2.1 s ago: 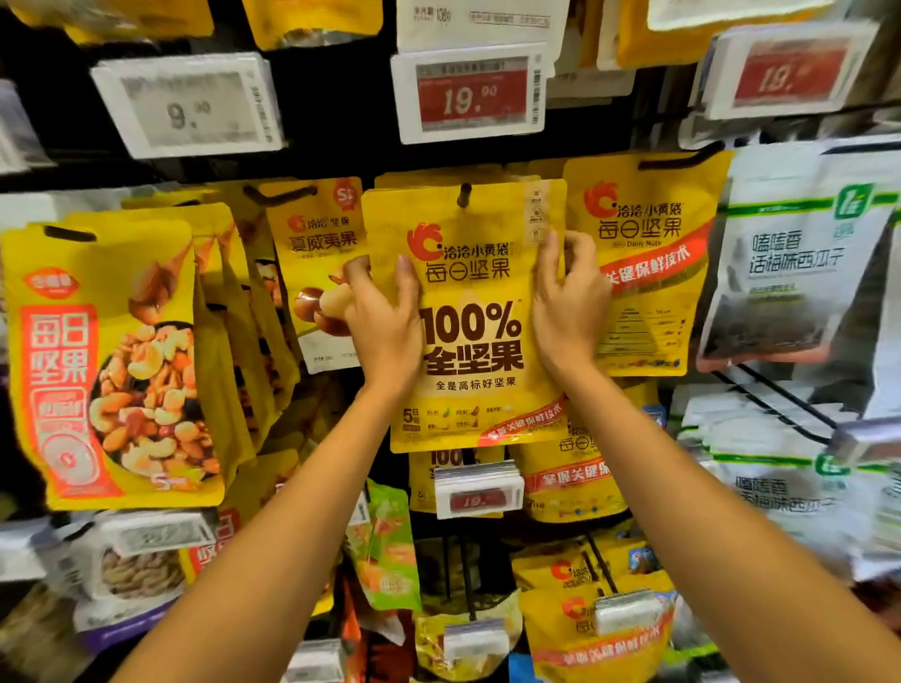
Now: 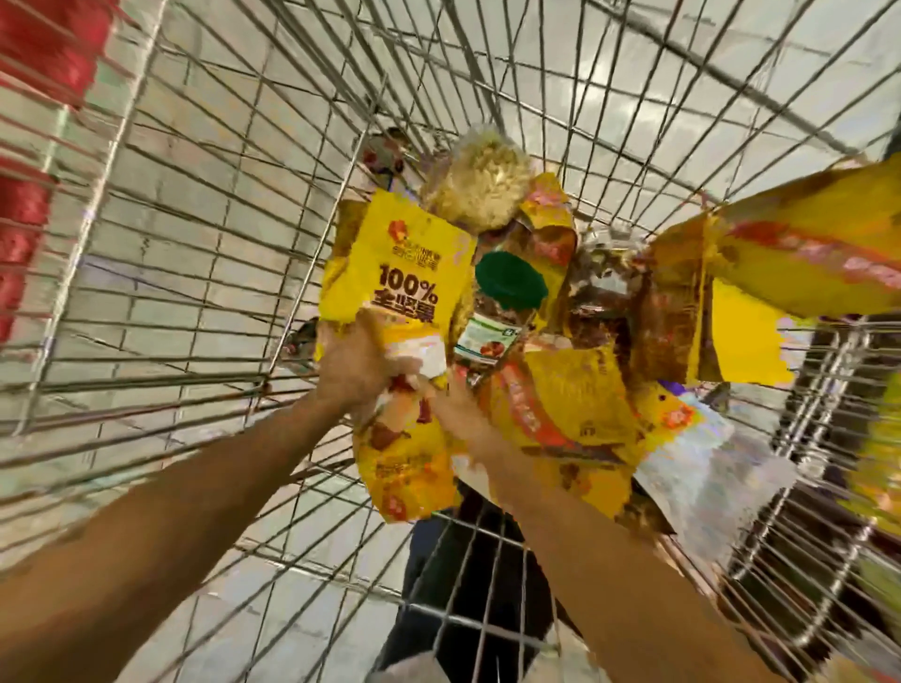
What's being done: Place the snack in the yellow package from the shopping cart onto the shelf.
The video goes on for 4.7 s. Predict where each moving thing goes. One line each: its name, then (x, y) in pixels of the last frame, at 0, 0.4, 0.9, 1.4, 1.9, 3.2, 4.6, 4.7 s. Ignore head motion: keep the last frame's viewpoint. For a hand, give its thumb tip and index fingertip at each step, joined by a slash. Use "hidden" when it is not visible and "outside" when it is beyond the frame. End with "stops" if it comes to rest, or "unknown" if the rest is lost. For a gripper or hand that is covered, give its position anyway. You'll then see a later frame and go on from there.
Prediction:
yellow 100% nuts bag: (401, 279) (446, 301) (446, 301) (394, 249) (410, 274) hidden outside outside
yellow and white macadamia bag: (405, 437) (511, 58) (698, 264) (572, 262) (572, 282) hidden outside outside
left hand: (416, 352)/(373, 322) (388, 159)/(471, 228) unknown

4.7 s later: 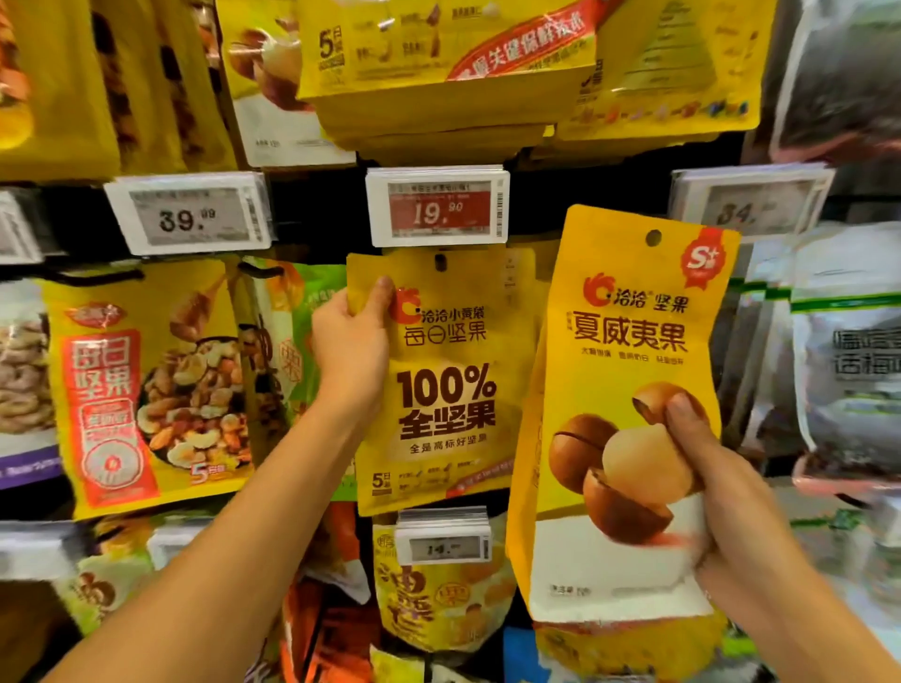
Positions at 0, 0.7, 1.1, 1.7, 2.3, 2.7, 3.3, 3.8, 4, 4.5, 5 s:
yellow 100% nuts bag: (442, 380) (347, 211) stops
yellow and white macadamia bag: (629, 415) (514, 406) (301, 311) (230, 79) (289, 100) (280, 28) hidden hidden hidden hidden hidden
left hand: (378, 271)/(396, 286) (393, 129)/(426, 212) outside outside outside (150, 7)/outside unknown
right hand: (675, 419)/(621, 417) (552, 332)/(532, 343) outside outside outside (205, 38)/outside unknown

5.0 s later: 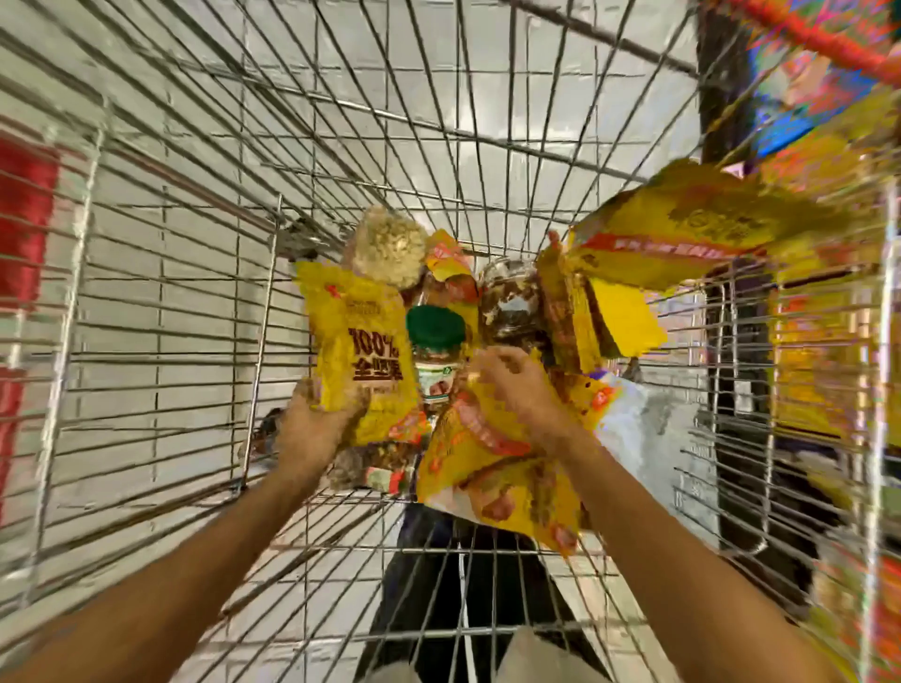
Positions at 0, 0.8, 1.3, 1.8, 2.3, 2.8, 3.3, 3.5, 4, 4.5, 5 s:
yellow 100% nuts bag: (363, 352) (875, 258) outside outside hidden hidden hidden hidden outside outside outside
yellow red-striped Daily Nuts bag: (566, 307) (566, 307) (562, 299) (640, 271) hidden hidden hidden outside outside outside outside
left hand: (367, 392)/(336, 385) (542, 335)/(562, 341) (540, 322)/(535, 335) (623, 130)/(649, 130) unknown
right hand: (475, 352)/(481, 356) outside outside unknown

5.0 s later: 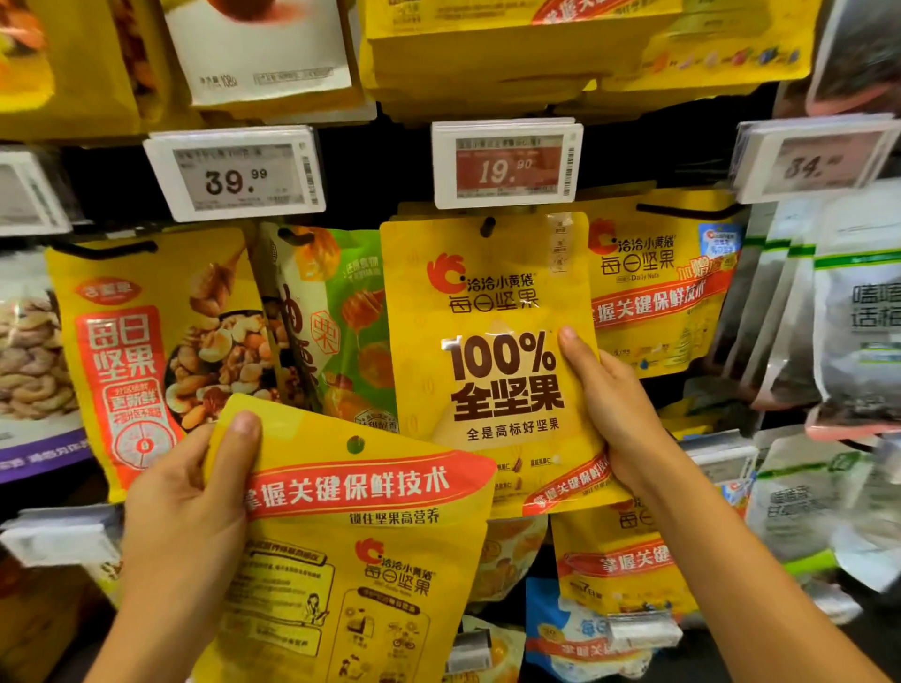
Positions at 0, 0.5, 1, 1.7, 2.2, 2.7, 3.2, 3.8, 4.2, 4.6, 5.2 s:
yellow 100% nuts bag: (500, 363) (489, 337) (505, 337) stops
yellow red-striped Daily Nuts bag: (345, 549) (335, 506) hidden hidden hidden outside outside outside outside outside outside
left hand: (234, 410)/(277, 431) (193, 348)/(249, 377) (172, 126)/(264, 249) unknown
right hand: (564, 329)/(531, 345) (536, 327)/(546, 335) unknown

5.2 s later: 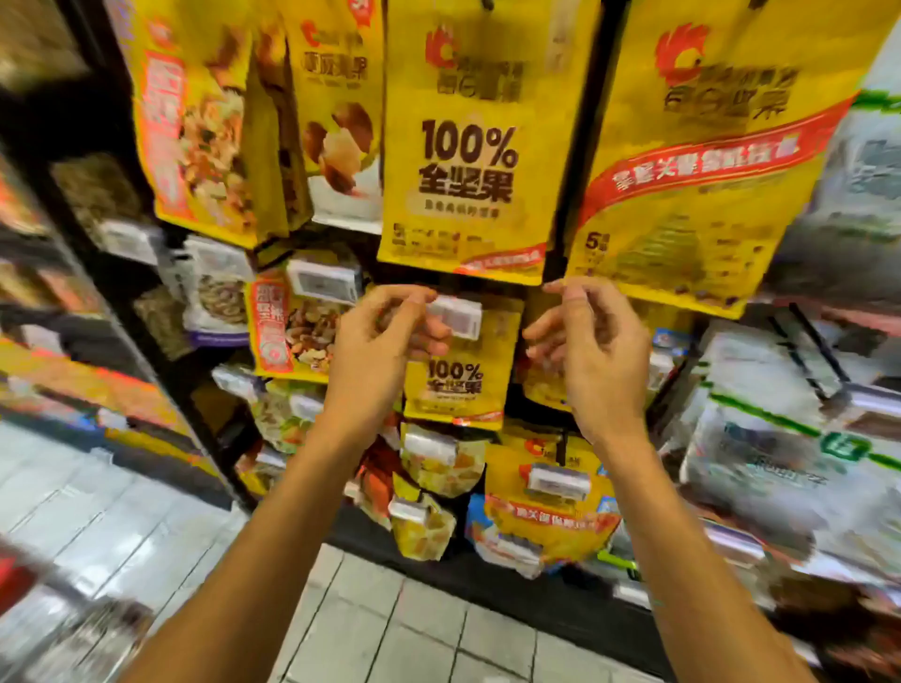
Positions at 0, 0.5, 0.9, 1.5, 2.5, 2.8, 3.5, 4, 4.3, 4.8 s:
left hand: (417, 298)/(436, 302) outside outside outside outside outside outside outside outside outside
right hand: (569, 285)/(547, 292) outside outside outside outside outside outside outside outside outside

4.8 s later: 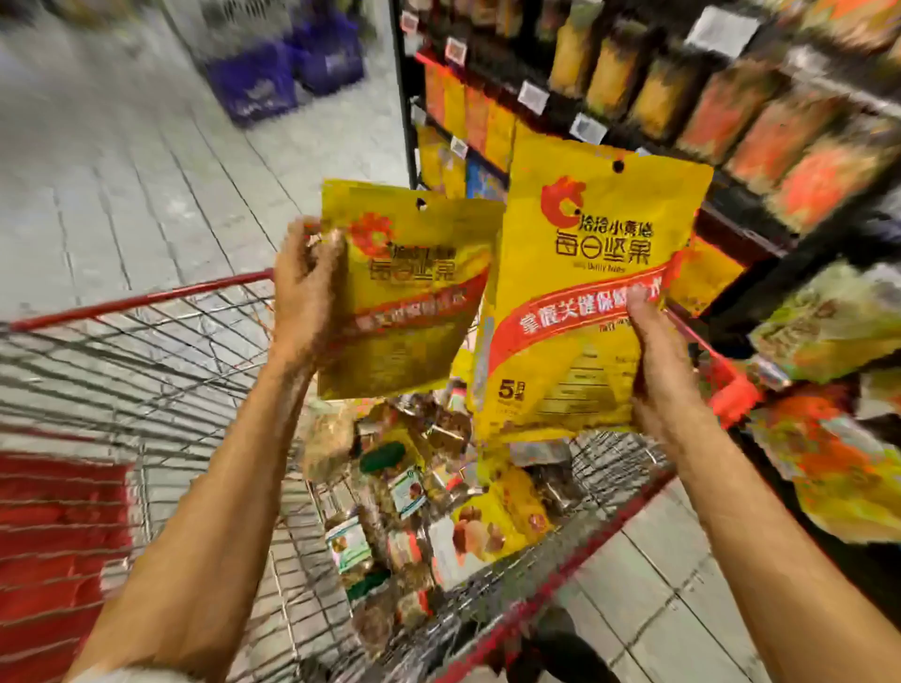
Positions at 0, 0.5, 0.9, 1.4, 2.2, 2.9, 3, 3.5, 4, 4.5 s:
yellow red-striped Daily Nuts bag: (580, 289) outside outside outside hidden hidden hidden hidden hidden hidden
yellow red-striped Daily Nuts bag: (405, 293) outside outside outside hidden hidden hidden hidden hidden hidden
left hand: (336, 242)/(338, 233) outside outside outside unknown
right hand: (622, 288)/(615, 293) outside unknown

